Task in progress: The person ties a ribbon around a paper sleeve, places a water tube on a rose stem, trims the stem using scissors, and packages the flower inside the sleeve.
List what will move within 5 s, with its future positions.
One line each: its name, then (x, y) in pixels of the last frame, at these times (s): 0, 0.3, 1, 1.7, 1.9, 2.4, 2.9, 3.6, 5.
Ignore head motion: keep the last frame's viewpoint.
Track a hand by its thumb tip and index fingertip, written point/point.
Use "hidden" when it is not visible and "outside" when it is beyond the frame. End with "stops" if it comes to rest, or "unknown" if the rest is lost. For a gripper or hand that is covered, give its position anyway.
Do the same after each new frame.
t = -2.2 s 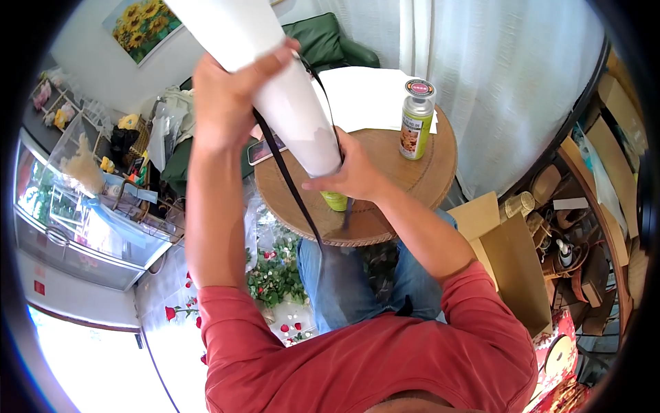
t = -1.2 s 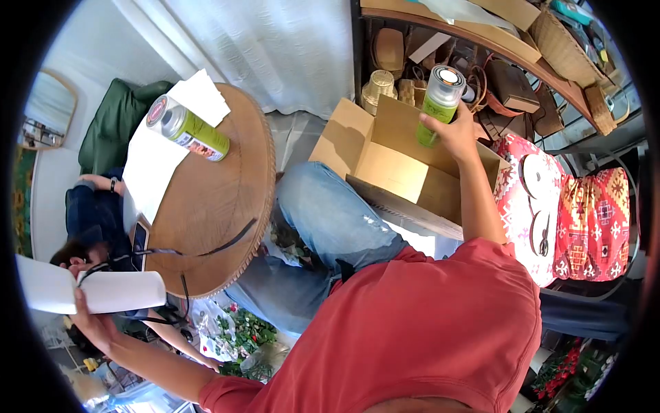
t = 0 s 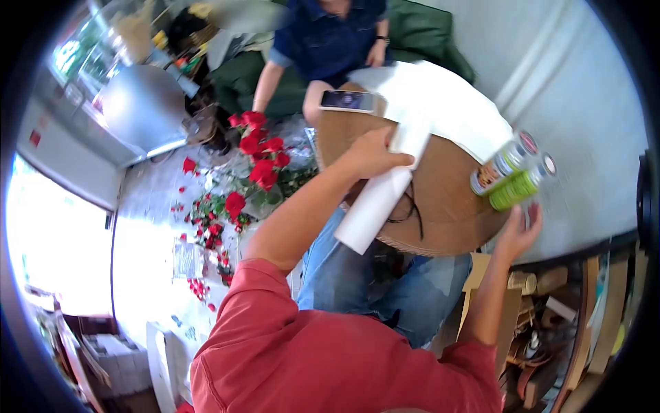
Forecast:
small clear water tube: hidden hidden hidden hidden (175, 244) (163, 249) (157, 255) (173, 248) (161, 249)
left hand: (409, 162)/(392, 141) (377, 192)/(362, 162) (152, 275)/(152, 271) (190, 252)/(185, 249) (174, 247)/(173, 247) (158, 257)/(159, 255) (155, 263)/(154, 257) (177, 262)/(179, 259) (172, 257)/(172, 254)
right hand: (515, 206)/(534, 205) (427, 253)/(442, 235) (238, 358)/(224, 354) (231, 273)/(226, 261) (225, 269)/(221, 257) (235, 270)/(232, 260) (155, 258)/(158, 249) (165, 243)/(167, 237) (160, 247)/(161, 240)

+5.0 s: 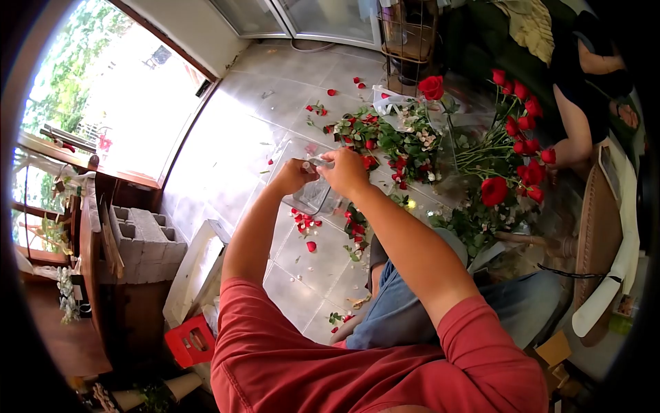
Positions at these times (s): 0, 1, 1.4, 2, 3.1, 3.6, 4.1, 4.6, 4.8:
small clear water tube: (309, 165) (308, 161) (308, 159) (298, 176) (293, 175) stops
left hand: (315, 180)/(315, 175) (322, 174)/(320, 172) (309, 175)/(307, 175) (289, 174)/(293, 168) (287, 177)/(287, 171) stops
right hand: (320, 167)/(323, 156) (302, 168)/(306, 157) (306, 165)/(311, 157) (297, 181)/(299, 172) (294, 182)/(294, 182) (290, 178)/(288, 178) (294, 180)/(292, 170) stops

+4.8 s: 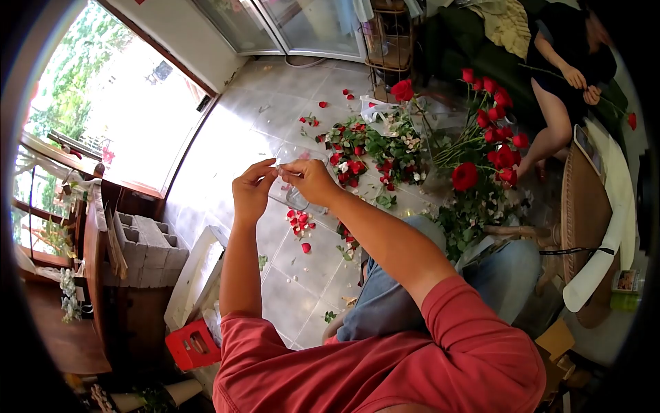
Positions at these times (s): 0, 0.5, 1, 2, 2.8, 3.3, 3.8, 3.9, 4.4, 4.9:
small clear water tube: (278, 168) (282, 170) (282, 172) (285, 164) (280, 169) (261, 168) (286, 146) (314, 135) (491, 271) (490, 265)
left hand: (275, 172)/(276, 168) (281, 176)/(280, 172) (278, 170)/(276, 167) (283, 169)/(280, 165) (278, 171)/(276, 167) (262, 168)/(258, 165) (290, 147)/(282, 142) (320, 136)/(312, 127) (487, 275)/(498, 270) (490, 271)/(501, 263)
right hand: (281, 176)/(278, 168) (286, 178)/(281, 173) (284, 178)/(285, 180) (286, 170)/(285, 165) (282, 178)/(283, 173) (288, 194)/(290, 168) (388, 279)/(377, 264) (403, 295)/(387, 283) (445, 336)/(440, 324) (447, 314)/(435, 290)

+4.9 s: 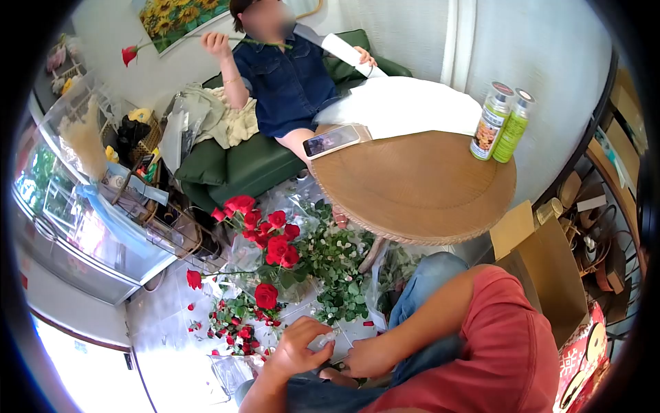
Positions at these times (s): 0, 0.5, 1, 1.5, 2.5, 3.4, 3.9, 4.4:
right hand: (370, 374)/(340, 372) (367, 374)/(354, 369) (366, 374)/(355, 369) (367, 371)/(342, 366) (369, 368)/(341, 367) (371, 368)/(346, 367) stops

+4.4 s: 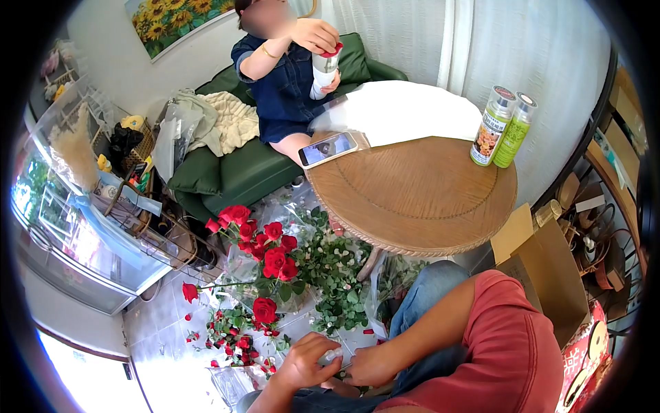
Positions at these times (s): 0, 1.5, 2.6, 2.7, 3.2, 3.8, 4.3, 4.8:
white paper sleeve with black ribbon: (324, 72) (324, 72) (324, 72) (324, 72) (324, 72) (324, 72) (290, 130) (313, 149)
small clear water tube: (332, 355) (332, 356) (325, 352) (314, 346) hidden hidden hidden hidden
long-stemmed red rose: (332, 52) (332, 52) (332, 52) (332, 52) (332, 52) (332, 52) (408, 96) (433, 177)
left hand: (339, 357)/(337, 348) (339, 357)/(337, 347) (332, 353)/(331, 342) (322, 348)/(318, 336) (347, 339)/(341, 336) (347, 336)/(339, 340) (364, 336)/(360, 332) (311, 328)/(306, 310)
right hand: (379, 387)/(351, 380) (379, 386)/(356, 379) (351, 374)/(357, 357) (320, 347)/(331, 334) (326, 107)/(329, 119) (335, 102)/(339, 104) (258, 145)/(263, 139) (257, 148)/(259, 144)

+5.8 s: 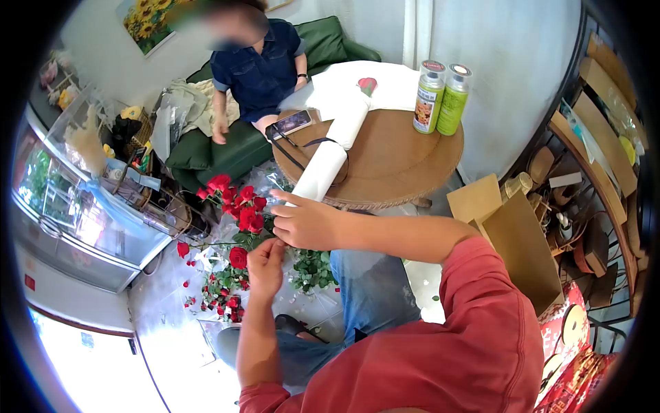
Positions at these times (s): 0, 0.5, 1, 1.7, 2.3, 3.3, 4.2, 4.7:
long-stemmed red rose: (366, 87) (293, 233) (278, 232) (284, 233) (302, 237) (310, 225) (323, 204) (313, 206)
teal-handled scissors: hidden (136, 156) (136, 156) (136, 156) (303, 145) (281, 252) (269, 192) (296, 152)
left hand: (280, 242)/(285, 247) (305, 253)/(309, 251) (294, 270)/(296, 265) (254, 230)/(244, 217) (291, 159)/(291, 152) (273, 277)/(264, 274) (268, 215)/(250, 217) (299, 170)/(281, 174)
right hand: (288, 234)/(284, 231) (312, 222)/(301, 223) (311, 219)/(300, 219) (315, 217)/(302, 218) (330, 216)/(313, 220) (329, 219)/(317, 218) stops

